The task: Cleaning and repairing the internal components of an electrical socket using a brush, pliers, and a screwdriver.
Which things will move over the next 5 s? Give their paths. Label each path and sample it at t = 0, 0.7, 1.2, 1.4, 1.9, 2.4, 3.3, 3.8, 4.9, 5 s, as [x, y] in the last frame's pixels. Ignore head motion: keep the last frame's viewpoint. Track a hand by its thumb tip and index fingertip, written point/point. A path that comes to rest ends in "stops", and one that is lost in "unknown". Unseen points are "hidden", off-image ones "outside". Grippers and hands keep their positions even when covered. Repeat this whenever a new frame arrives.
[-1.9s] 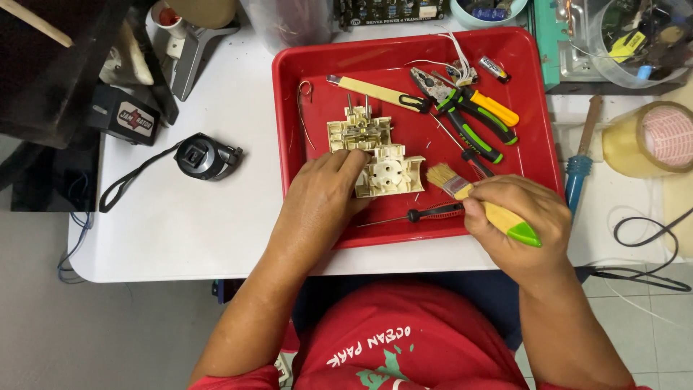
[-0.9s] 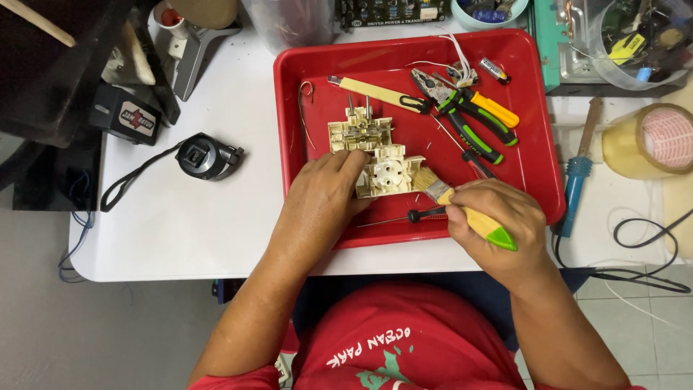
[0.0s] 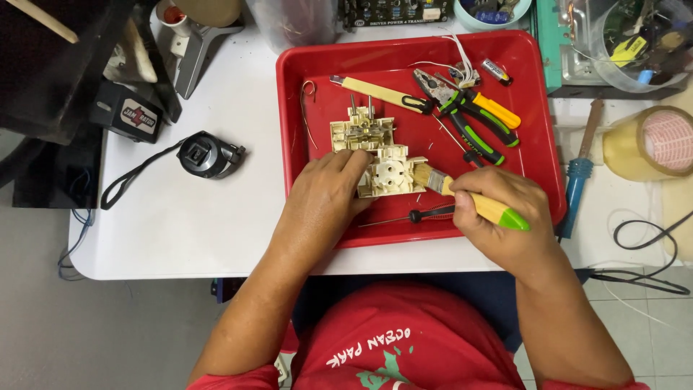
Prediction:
wooden paintbrush with green tip: [471, 197] [467, 191] [481, 186] [468, 203] [466, 199] [469, 199] [469, 205] [480, 201] [471, 191] [470, 196]
right hand: [458, 190]/[454, 192] [455, 179]/[451, 185] [467, 176]/[462, 178] [453, 195]/[448, 196] [451, 190]/[445, 192] [452, 189]/[446, 193] [448, 200]/[457, 199] [468, 196]/[471, 192] [456, 176]/[453, 181] [454, 184]/[452, 194]

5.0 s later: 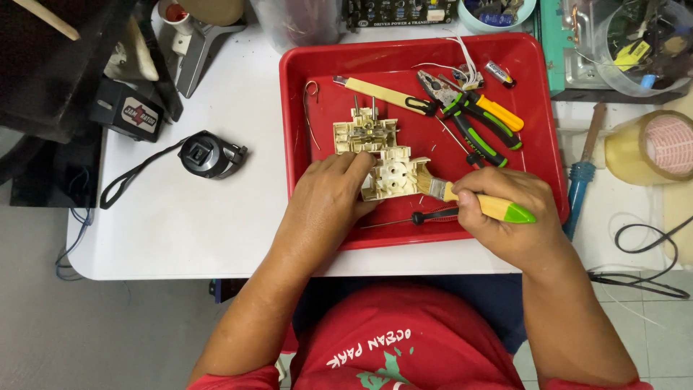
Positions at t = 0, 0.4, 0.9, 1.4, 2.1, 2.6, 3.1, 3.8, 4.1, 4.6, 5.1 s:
wooden paintbrush with green tip: [475, 198] [477, 195] [480, 189] [474, 195] [478, 194] [560, 174] [503, 208] [456, 200] [455, 205] [449, 208] [446, 206]
left hand: [371, 209]/[368, 170] [370, 209]/[368, 170] [373, 204]/[369, 170] [368, 209]/[368, 171] [367, 211]/[368, 171] [395, 208]/[368, 176] [394, 209]/[370, 170] [383, 212]/[380, 162] [384, 211]/[379, 163] [381, 212]/[377, 168] [376, 210]/[376, 167]
right hand: [459, 186]/[457, 196] [464, 180]/[461, 189] [469, 183]/[470, 180] [460, 180]/[457, 187] [462, 184]/[459, 187] [571, 161]/[559, 160] [508, 216]/[487, 198] [458, 206]/[444, 193] [454, 209]/[441, 196] [444, 207]/[432, 198] [443, 209]/[429, 202]

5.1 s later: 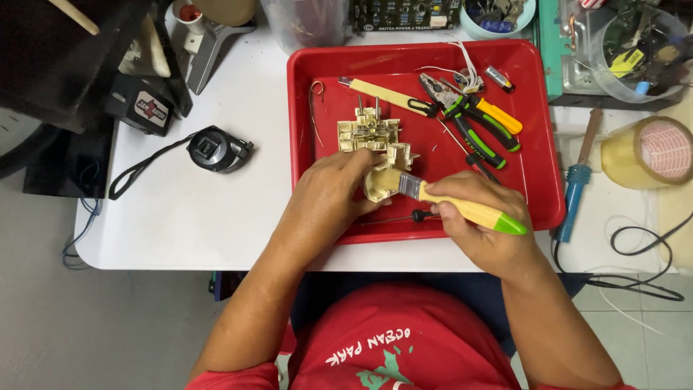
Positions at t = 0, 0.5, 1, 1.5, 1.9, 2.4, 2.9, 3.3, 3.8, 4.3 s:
wooden paintbrush with green tip: [446, 200] [447, 202] [447, 203] [445, 209] [451, 192] [548, 180] [493, 183] [480, 177] [493, 182] [469, 188]
right hand: [443, 203]/[430, 197] [442, 203]/[427, 194] [440, 207]/[427, 200] [439, 210]/[425, 207] [450, 194]/[436, 182] [556, 187]/[550, 171] [491, 186]/[478, 173] [475, 177]/[468, 165] [485, 186]/[488, 173] [463, 191]/[456, 177]

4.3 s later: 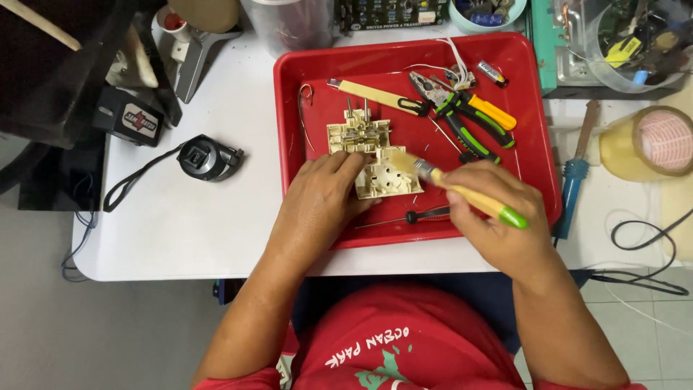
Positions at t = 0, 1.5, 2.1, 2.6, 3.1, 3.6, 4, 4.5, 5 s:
wooden paintbrush with green tip: [458, 190] [517, 184] [513, 61] [425, 89] [411, 115] [411, 115] [411, 116] [413, 121] [422, 102]
empty cream socket housing half: [388, 177] [396, 188] stops
left hand: [373, 201]/[365, 166] [339, 118]/[339, 115] [349, 161]/[345, 121] [355, 154]/[345, 115] [351, 152]/[339, 122] [347, 146]/[340, 123] [348, 145]/[339, 123] [346, 140]/[338, 124] [346, 139]/[341, 124]
right hand: [452, 192]/[444, 179] [489, 211]/[506, 191] [515, 57]/[517, 52] [396, 107]/[389, 92] [396, 127]/[385, 115] [389, 129]/[387, 115] [390, 129]/[387, 117] [395, 137]/[397, 123] [394, 111]/[391, 101]

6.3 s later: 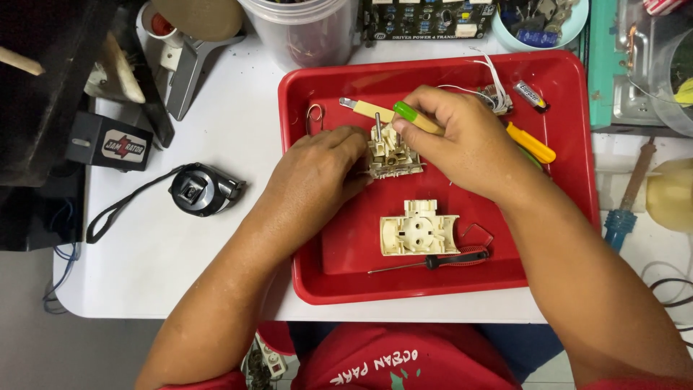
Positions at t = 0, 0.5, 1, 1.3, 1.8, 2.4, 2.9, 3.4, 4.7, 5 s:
wooden paintbrush with green tip: [431, 126] [428, 123] [424, 119] [424, 119] [429, 118] [435, 145] [436, 143] [438, 150] [497, 143] [496, 141]
cream socket half with metal prongs: [390, 156] [391, 156] [393, 156] [393, 156] [393, 156] [389, 156] [378, 149] [377, 151] [414, 163] [415, 164]
left hand: [365, 180]/[358, 163] [368, 183]/[359, 163] [375, 183]/[360, 153] [370, 182]/[373, 152] [369, 180]/[371, 154] [369, 179]/[379, 142] [379, 185]/[362, 97] [385, 190]/[355, 144] [386, 171]/[385, 167] [386, 170]/[386, 164]
right hand: [396, 125]/[402, 136] [393, 121]/[407, 135] [394, 119]/[420, 132] [403, 122]/[398, 121] [406, 124]/[400, 121] [403, 161]/[414, 149] [406, 156]/[411, 134] [407, 155]/[407, 129] [466, 133]/[461, 117] [468, 133]/[464, 118]

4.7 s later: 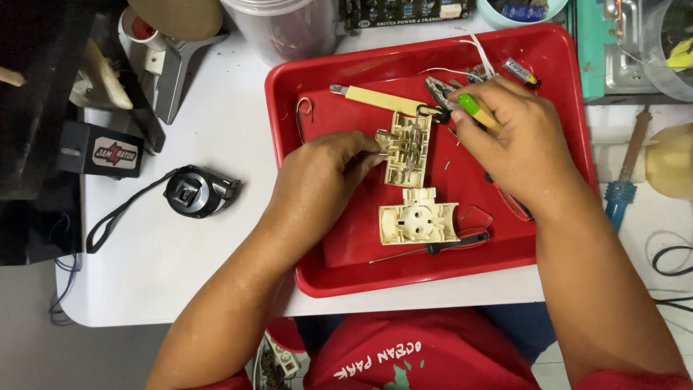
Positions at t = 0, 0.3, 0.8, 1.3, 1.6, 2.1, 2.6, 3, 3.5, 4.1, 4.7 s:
wooden paintbrush with green tip: [488, 121] [488, 120] [485, 122] [483, 123] [478, 132] [456, 142] stops
left hand: [378, 158]/[377, 155] [378, 158]/[379, 152] [375, 159]/[376, 155] [376, 160]/[376, 145] [379, 158]/[375, 148] [383, 166]/[374, 155] [373, 144]/[377, 135] [372, 139]/[375, 138] [371, 141]/[371, 121] [372, 177]/[358, 153] [367, 163]/[361, 158]
right hand: [457, 114]/[450, 98] [458, 114]/[453, 99] [456, 117]/[454, 100] [454, 120]/[450, 102] [440, 134]/[433, 114] [422, 154]/[415, 121] [423, 152]/[416, 122] [423, 153]/[415, 120] [430, 160]/[420, 124] stops

